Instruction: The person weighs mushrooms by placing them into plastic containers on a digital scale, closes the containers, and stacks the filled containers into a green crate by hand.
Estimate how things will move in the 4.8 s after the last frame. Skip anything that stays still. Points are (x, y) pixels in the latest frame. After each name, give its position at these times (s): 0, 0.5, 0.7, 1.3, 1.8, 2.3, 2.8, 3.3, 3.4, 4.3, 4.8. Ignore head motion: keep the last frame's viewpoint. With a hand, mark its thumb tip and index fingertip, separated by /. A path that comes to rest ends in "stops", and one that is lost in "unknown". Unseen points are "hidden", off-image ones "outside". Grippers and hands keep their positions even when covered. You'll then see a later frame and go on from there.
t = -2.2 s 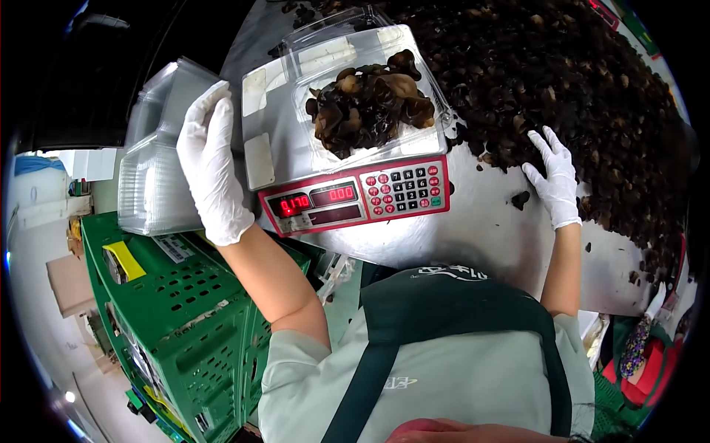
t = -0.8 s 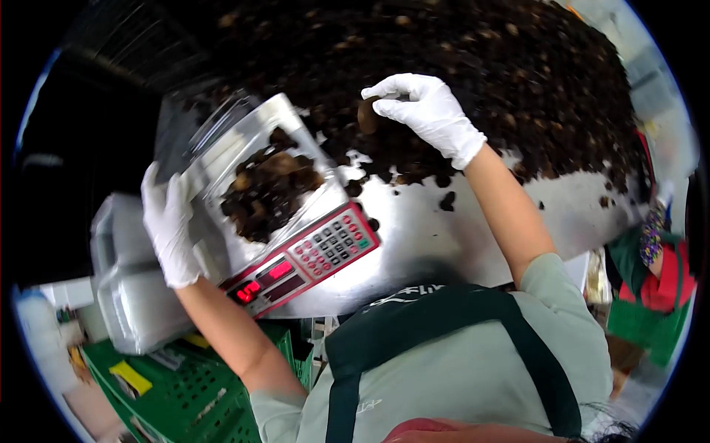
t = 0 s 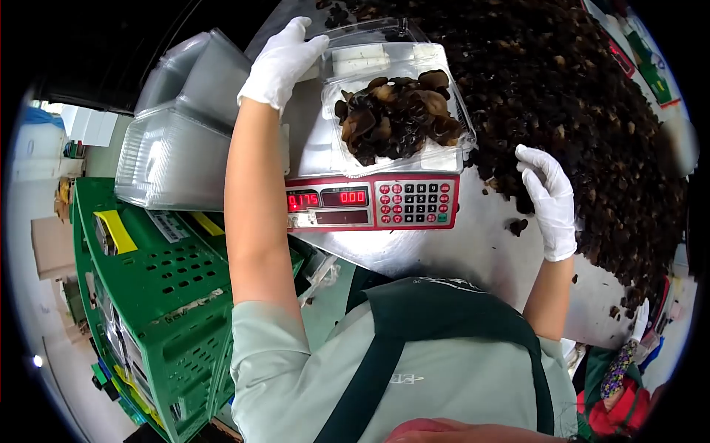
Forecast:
clear plastic clamshell container: (394, 111) (392, 105) (400, 125) (401, 129) (352, 297) (61, 318) (76, 289) (78, 304) (78, 304) hidden hidden
clear plastic clamshell container: hidden hidden hidden hidden hidden hidden hidden hidden hidden (340, 81) (392, 118)
left hand: (323, 39)/(304, 23) (324, 33)/(294, 8) (306, 126)/(330, 82) (362, 185)/(333, 130) (294, 392)/(239, 279) (79, 366)/(69, 333) (60, 286)/(30, 262) (189, 107)/(147, 69) (175, 102)/(147, 99) (374, 135)/(362, 105) (366, 171)/(354, 133)
right hand: (526, 171)/(520, 148) (508, 166)/(502, 143) (505, 141)/(493, 118) (474, 158)/(461, 130) (444, 288)/(411, 222) unknown

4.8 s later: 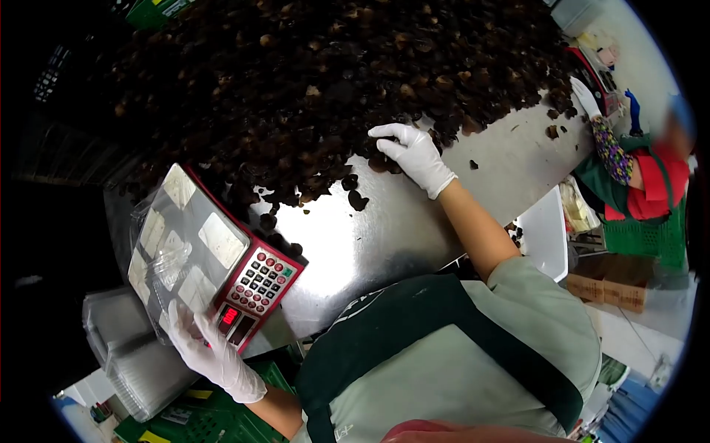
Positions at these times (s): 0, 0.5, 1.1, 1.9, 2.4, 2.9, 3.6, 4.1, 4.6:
clear plastic clamshell container: (177, 269) (179, 261) (191, 256) (188, 249) (199, 240) (192, 235) (204, 244) (192, 233) (192, 233)
small dark mushroom clump: (385, 158) (481, 159) hidden hidden hidden hidden hidden hidden hidden
handful of dark mushrooms: hidden hidden hidden (302, 142) (286, 114) (167, 275) (198, 260) (198, 260) hidden
handful of dark mushrooms: hidden hidden hidden hidden hidden hidden hidden (279, 76) (172, 298)
left hand: (195, 315)/(171, 301) (191, 313)/(183, 300) (207, 313)/(183, 301) (192, 319)/(173, 306) (209, 322)/(195, 301) (212, 311)/(197, 303) (215, 311)/(203, 305) (208, 323)/(193, 316) (187, 324)/(159, 318)
right hand: (378, 144)/(371, 135) (483, 141)/(472, 141) (369, 175)/(363, 159) (289, 146)/(287, 140) (247, 94)/(240, 103) (159, 298)/(151, 280) (266, 134)/(244, 98) (267, 82)/(262, 72) (177, 307)/(160, 292)

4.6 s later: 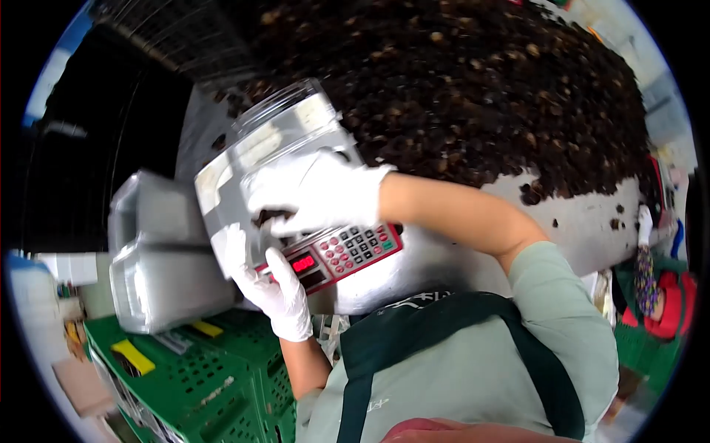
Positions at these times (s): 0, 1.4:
left hand: (267, 251)/(238, 231) (308, 177)/(301, 158)
right hand: (275, 228)/(258, 204) (335, 205)/(336, 187)

